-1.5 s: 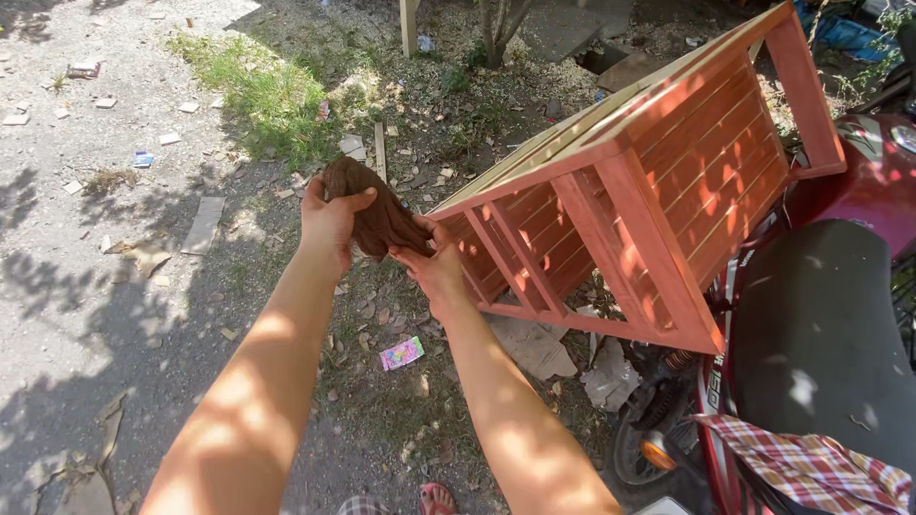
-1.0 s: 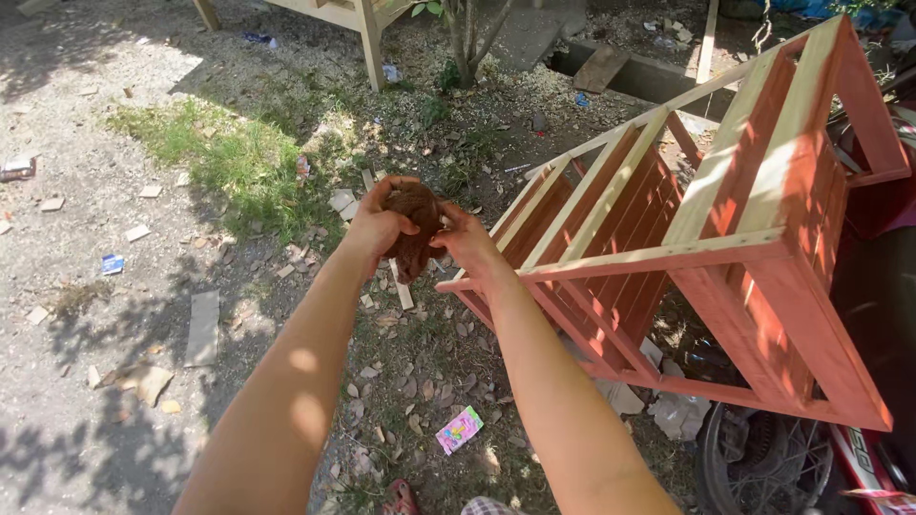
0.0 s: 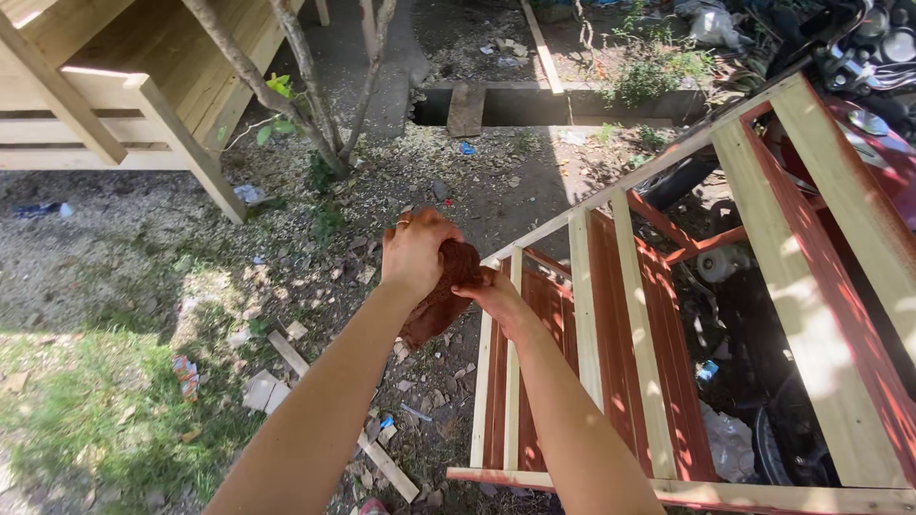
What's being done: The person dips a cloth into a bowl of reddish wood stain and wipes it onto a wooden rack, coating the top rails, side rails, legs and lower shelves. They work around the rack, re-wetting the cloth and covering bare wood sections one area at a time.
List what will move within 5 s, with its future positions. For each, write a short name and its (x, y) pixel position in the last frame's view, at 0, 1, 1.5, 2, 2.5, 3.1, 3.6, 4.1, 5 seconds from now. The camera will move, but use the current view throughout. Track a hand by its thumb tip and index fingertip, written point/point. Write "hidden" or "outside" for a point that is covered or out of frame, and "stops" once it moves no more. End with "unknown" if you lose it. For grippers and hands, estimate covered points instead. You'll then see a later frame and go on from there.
brown stain-soaked cloth: (445, 286) (576, 301) (659, 332) (713, 347) (692, 412) (746, 404) (705, 406) (691, 412) outside
left hand: (432, 247)/(457, 238) (614, 277)/(624, 247) (635, 266)/(639, 260) (723, 288)/(760, 277) (725, 349)/(746, 346) (804, 333)/(802, 336) (807, 400)/(781, 423) (778, 416)/(765, 418) outside/(810, 501)
right hand: (442, 283)/(456, 264) (625, 280)/(601, 279) (754, 322)/(755, 317) (819, 396)/(824, 391) outside outside (788, 401)/(767, 405) (771, 502)/(740, 489) outside

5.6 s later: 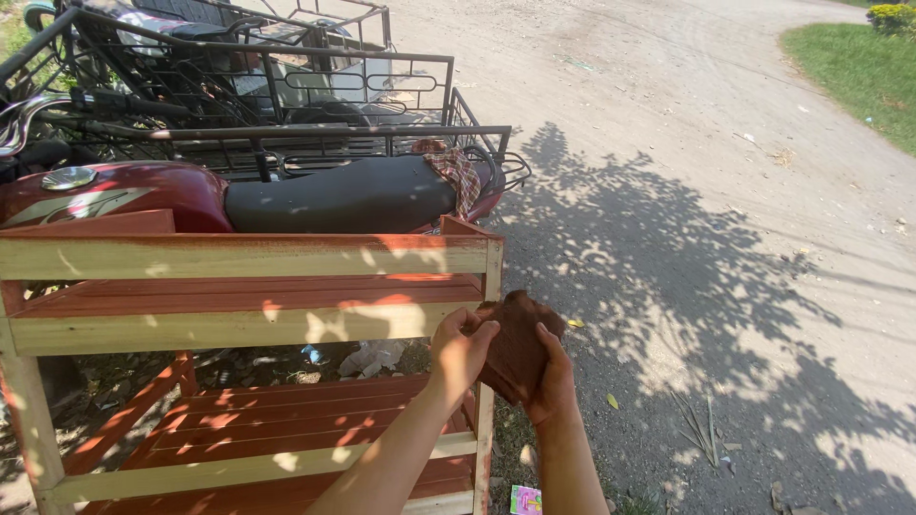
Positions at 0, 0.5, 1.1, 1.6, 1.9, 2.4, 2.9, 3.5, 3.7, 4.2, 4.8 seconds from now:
brown stain-soaked cloth: (518, 343) (529, 348) (505, 274) (502, 309) (499, 271) (499, 341) (405, 277) (420, 285) (513, 294) (438, 283) (469, 279)
left hand: (498, 317)/(483, 325) (512, 326)/(511, 318) (456, 372)/(447, 356) (433, 383)/(431, 370) (436, 376)/(433, 358) (421, 384)/(415, 370) (338, 355)/(325, 335) (278, 329)/(273, 319) (299, 347)/(292, 330) (314, 296)/(316, 259) (308, 317)/(308, 288)
right hand: (540, 326)/(516, 316) (561, 341)/(525, 328) (488, 283)/(501, 260) (483, 315)/(497, 295) (483, 280)/(491, 253) (488, 341)/(496, 324) (380, 286)/(396, 249) (406, 302)/(410, 271) (508, 276)/(533, 270) (422, 286)/(434, 259) (441, 273)/(458, 251)

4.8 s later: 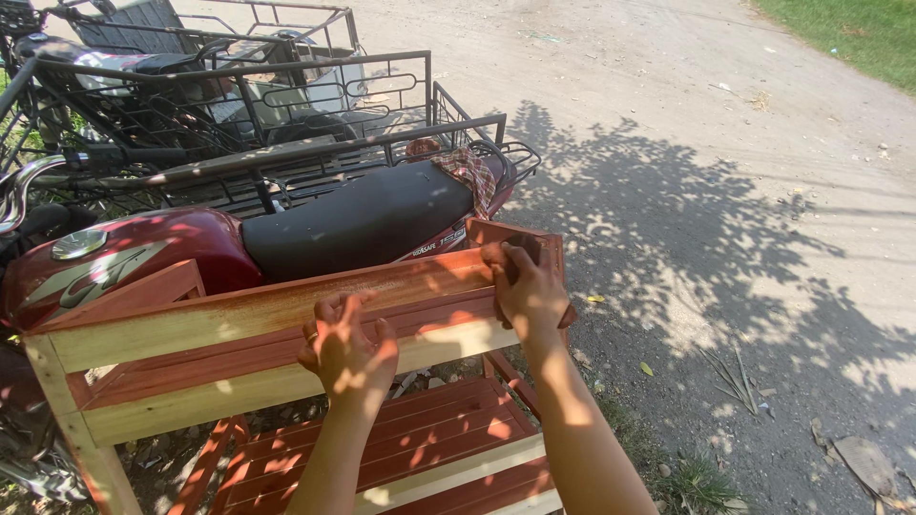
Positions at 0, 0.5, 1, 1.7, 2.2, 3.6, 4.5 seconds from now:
brown stain-soaked cloth: (521, 267) (513, 288) (557, 261) (467, 312) (473, 316) (182, 352) (362, 322)
left hand: (378, 330)/(372, 302) (433, 351)/(426, 320) (473, 353)/(475, 325) (414, 374)/(398, 330) (410, 376)/(399, 325) (160, 425)/(132, 404) (307, 373)/(295, 350)
right hand: (493, 267)/(505, 243) (493, 288)/(501, 267) (534, 259)/(547, 241) (474, 345)/(466, 291) (476, 335)/(478, 294) (160, 390)/(158, 353) (334, 331)/(345, 307)

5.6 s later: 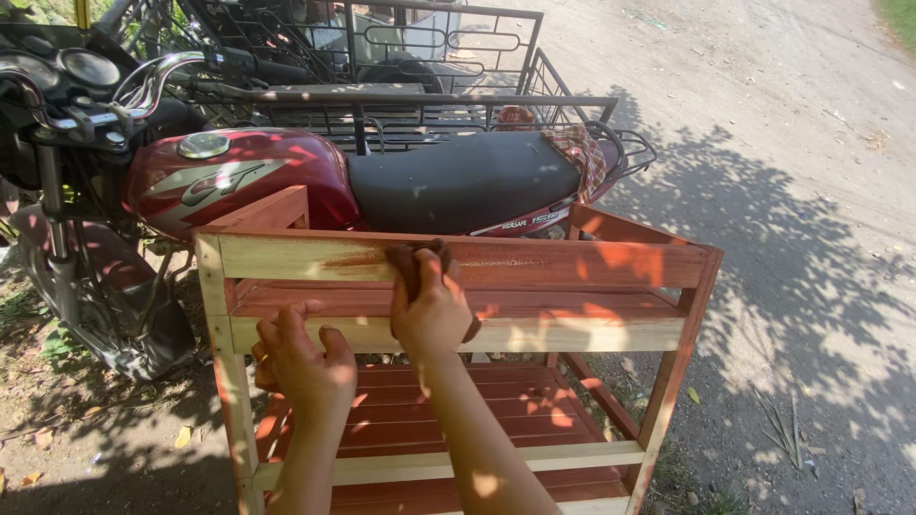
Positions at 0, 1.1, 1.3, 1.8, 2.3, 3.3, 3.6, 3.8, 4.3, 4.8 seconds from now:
brown stain-soaked cloth: (425, 275) (229, 253) (252, 250) (250, 242) (274, 229) (278, 321) (272, 210) (315, 265) (323, 267) (292, 228)
left hand: (326, 333)/(316, 311) (208, 338)/(192, 312) (201, 327)/(174, 305) (218, 335)/(208, 318) (197, 341)/(178, 321) (178, 335)/(175, 321) (186, 338)/(172, 319) (222, 317)/(202, 301) (223, 310)/(206, 297) (229, 312)/(218, 300)
right hand: (400, 271)/(418, 248) (203, 268)/(203, 239) (239, 265)/(233, 232) (232, 263)/(222, 233) (257, 249)/(252, 220) (261, 346)/(229, 327) (258, 234)/(252, 207) (307, 291)/(290, 261) (314, 292)/(301, 273) (272, 260)/(256, 229)

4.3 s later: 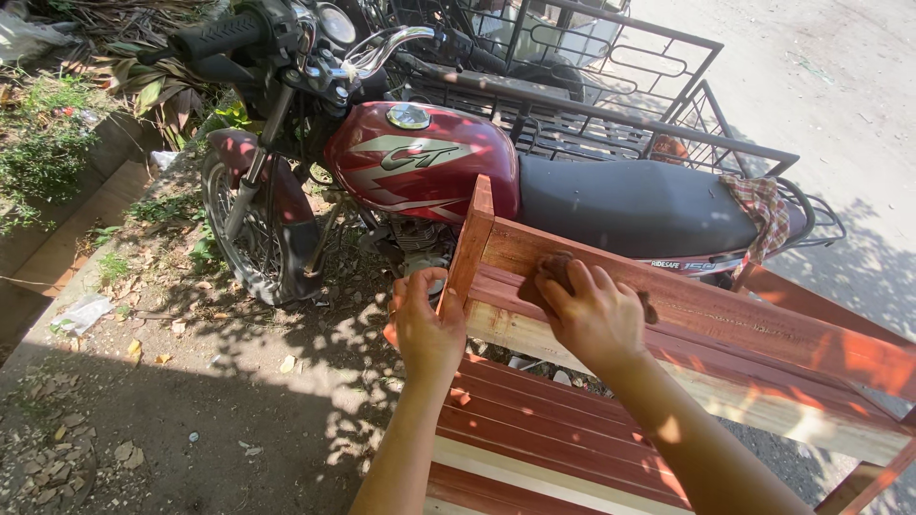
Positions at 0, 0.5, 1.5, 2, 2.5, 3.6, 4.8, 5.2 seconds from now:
brown stain-soaked cloth: (564, 283) (550, 238) (518, 223) (509, 265) (640, 310) (526, 268) (530, 296) (862, 422)
left hand: (452, 293)/(443, 278) (454, 296)/(448, 282) (439, 291)/(433, 277) (463, 289)/(455, 272) (484, 293)/(451, 253) (424, 292)/(411, 264) (484, 298)/(479, 273) (571, 329)/(568, 303)
right hand: (545, 303)/(542, 283) (517, 262)/(517, 230) (498, 250)/(498, 216) (488, 285)/(490, 253) (611, 314)/(627, 293) (498, 281)/(517, 248) (506, 315)/(513, 285) (838, 409)/(848, 394)

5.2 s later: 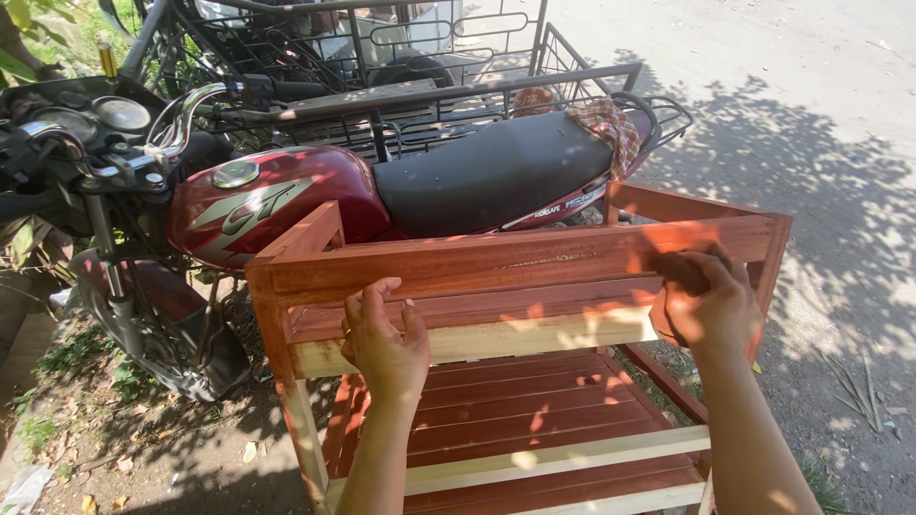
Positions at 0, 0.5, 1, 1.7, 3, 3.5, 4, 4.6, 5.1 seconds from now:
brown stain-soaked cloth: (688, 279) (436, 285) (702, 267) (502, 295) (583, 287) (634, 279) (571, 282) (570, 258) (259, 279)
left hand: (407, 307)/(392, 285) (392, 304)/(381, 284) (435, 314)/(421, 291) (461, 315)/(450, 298) (443, 319)/(433, 303) (418, 326)/(409, 313) (417, 336)/(408, 322) (364, 335)/(357, 322) (210, 380)/(196, 372)
right hand: (667, 277)/(672, 260) (417, 310)/(423, 284) (674, 246)/(702, 245) (487, 299)/(493, 278) (533, 291)/(549, 279) (594, 268)/(619, 264) (536, 273)/(558, 272) (547, 247)/(571, 240) (225, 294)/(215, 271)

